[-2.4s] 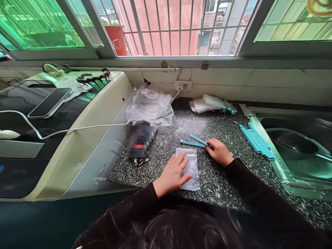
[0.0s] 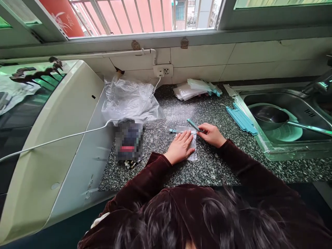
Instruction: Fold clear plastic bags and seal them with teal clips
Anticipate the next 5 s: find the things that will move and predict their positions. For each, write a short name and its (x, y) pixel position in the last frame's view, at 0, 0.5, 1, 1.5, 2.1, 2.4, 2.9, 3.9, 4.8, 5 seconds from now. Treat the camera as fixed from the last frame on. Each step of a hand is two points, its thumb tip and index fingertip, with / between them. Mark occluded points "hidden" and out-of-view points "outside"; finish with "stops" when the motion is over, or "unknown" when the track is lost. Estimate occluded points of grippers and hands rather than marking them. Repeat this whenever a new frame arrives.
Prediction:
small folded clear plastic bag: (187, 144) (188, 144) (187, 143) (187, 143) (184, 143) (186, 144) (183, 147) stops
teal sealing clip: (191, 127) (186, 129) (186, 129) (185, 129) (182, 127) (182, 128) (182, 130) (181, 131) (186, 131) (187, 132)
left hand: (194, 149)/(192, 136) (194, 148)/(190, 135) (172, 128)/(170, 125) (171, 127)/(168, 123) (180, 130)/(179, 129) (181, 134)/(181, 131) (181, 138)/(181, 137) (181, 139)/(182, 136) (176, 130)/(174, 134) (177, 132)/(177, 133)

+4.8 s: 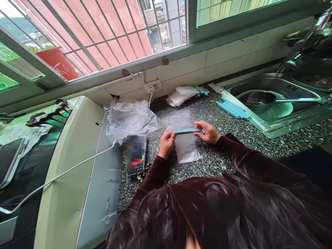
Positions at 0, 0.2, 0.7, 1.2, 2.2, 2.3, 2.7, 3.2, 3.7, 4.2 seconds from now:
small folded clear plastic bag: (186, 147) (188, 147) (193, 149) (193, 150) (190, 137) (190, 135) (190, 148) (188, 140) (182, 137) (181, 145)
teal sealing clip: (186, 131) (187, 132) (186, 134) (187, 134) (191, 123) (192, 121) (184, 135) (182, 129) (177, 126) (179, 129)
left hand: (177, 132)/(176, 136) (178, 134)/(178, 136) (182, 137)/(180, 137) (182, 137)/(181, 138) (185, 138)/(182, 146) (185, 139)/(181, 147) (183, 137)/(181, 134) (176, 133)/(176, 133) (171, 131)/(170, 131) (175, 132)/(172, 134)
right hand: (194, 133)/(192, 125) (192, 134)/(191, 130) (193, 134)/(194, 135) (193, 134)/(194, 135) (198, 125)/(197, 126) (199, 124)/(198, 125) (192, 133)/(189, 133) (194, 128)/(196, 118) (189, 138)/(190, 140) (192, 129)/(189, 120)

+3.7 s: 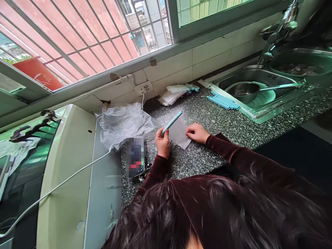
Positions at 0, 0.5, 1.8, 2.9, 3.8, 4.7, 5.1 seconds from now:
small folded clear plastic bag: (179, 133) (179, 141) (175, 97) (175, 90) stops
teal sealing clip: (172, 122) (175, 126) (178, 88) (183, 85) (186, 86) stops
large clear plastic bag: (127, 124) (127, 124) (127, 124) (127, 124) (122, 121) (130, 114) (156, 105)
left hand: (167, 128)/(166, 129) (171, 129)/(168, 131) (168, 101)/(166, 103) (175, 105)/(172, 100) (147, 129)/(143, 126) (133, 130)/(125, 122) (160, 128)/(155, 119)
right hand: (185, 133)/(187, 135) (187, 124)/(184, 117) (184, 95)/(184, 95) (185, 89)/(186, 86) (143, 120)/(140, 120) (152, 102)/(152, 104) (183, 87)/(182, 89)

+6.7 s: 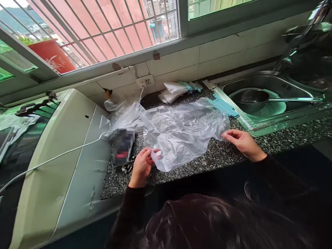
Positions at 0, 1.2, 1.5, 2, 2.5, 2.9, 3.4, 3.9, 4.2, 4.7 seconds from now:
large clear plastic bag: (184, 131) (187, 147) (187, 147) (186, 145) (184, 139) (192, 130) (198, 131) (196, 129) (192, 129) (189, 138)
left hand: (152, 149)/(151, 152) (149, 148)/(149, 142) (148, 119)/(151, 115) (145, 119)/(146, 122) (144, 113)/(145, 109) (191, 148)/(191, 136) (168, 118)/(167, 109) (151, 110)/(151, 113) (153, 112)/(152, 115) (151, 114)/(151, 118)
right hand: (222, 134)/(223, 136) (230, 108)/(230, 111) (207, 100)/(202, 100) (205, 103)/(205, 104) (209, 90)/(209, 92) (214, 81)/(212, 82) (219, 72)/(218, 75) (224, 75)/(217, 72) (186, 136)/(182, 135) (201, 92)/(191, 83)

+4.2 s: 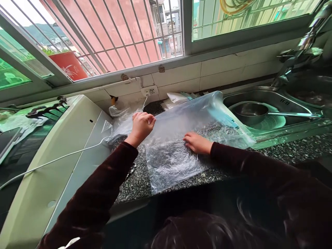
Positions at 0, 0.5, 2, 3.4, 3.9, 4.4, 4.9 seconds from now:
large clear plastic bag: (192, 138) (189, 147) (187, 156) (186, 158) (182, 160) (185, 161) (175, 156)
left hand: (155, 119)/(154, 123) (153, 121)/(153, 125) (156, 194)/(160, 183) (172, 169)/(171, 153) (168, 175)/(168, 160) (148, 177)/(149, 171) (145, 205)/(155, 198)
right hand: (186, 145)/(182, 144) (202, 103)/(193, 95) (234, 148)/(233, 150) (195, 128)/(193, 125) (208, 130)/(206, 127) (221, 139)/(221, 141) (199, 145)/(198, 146)

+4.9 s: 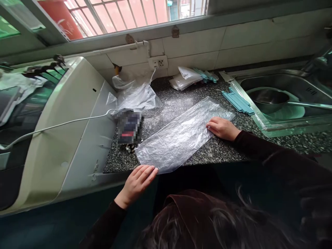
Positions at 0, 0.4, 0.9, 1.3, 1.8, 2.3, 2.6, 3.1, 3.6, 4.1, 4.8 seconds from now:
large clear plastic bag: (182, 136) (176, 134) (190, 135) (193, 140) (198, 136) (196, 105) (189, 102) (187, 110) (192, 111) (196, 115) (196, 114)
left hand: (150, 175)/(160, 170) (152, 173)/(160, 170) (180, 174)/(184, 170) (185, 142)/(187, 136) (177, 134)/(185, 132) (178, 132)/(181, 131) (175, 127)/(176, 130) (175, 126)/(175, 130) (175, 126)/(175, 129) (175, 127)/(175, 120) (180, 129)/(181, 125)
right hand: (208, 127)/(206, 128) (196, 118)/(195, 119) (191, 163)/(185, 158) (202, 166)/(200, 165) (221, 153)/(214, 152) (206, 89)/(209, 95) (195, 84)/(202, 91) (202, 116)/(203, 116) (209, 128)/(211, 131) (210, 135)/(215, 138) (208, 135)/(210, 138)

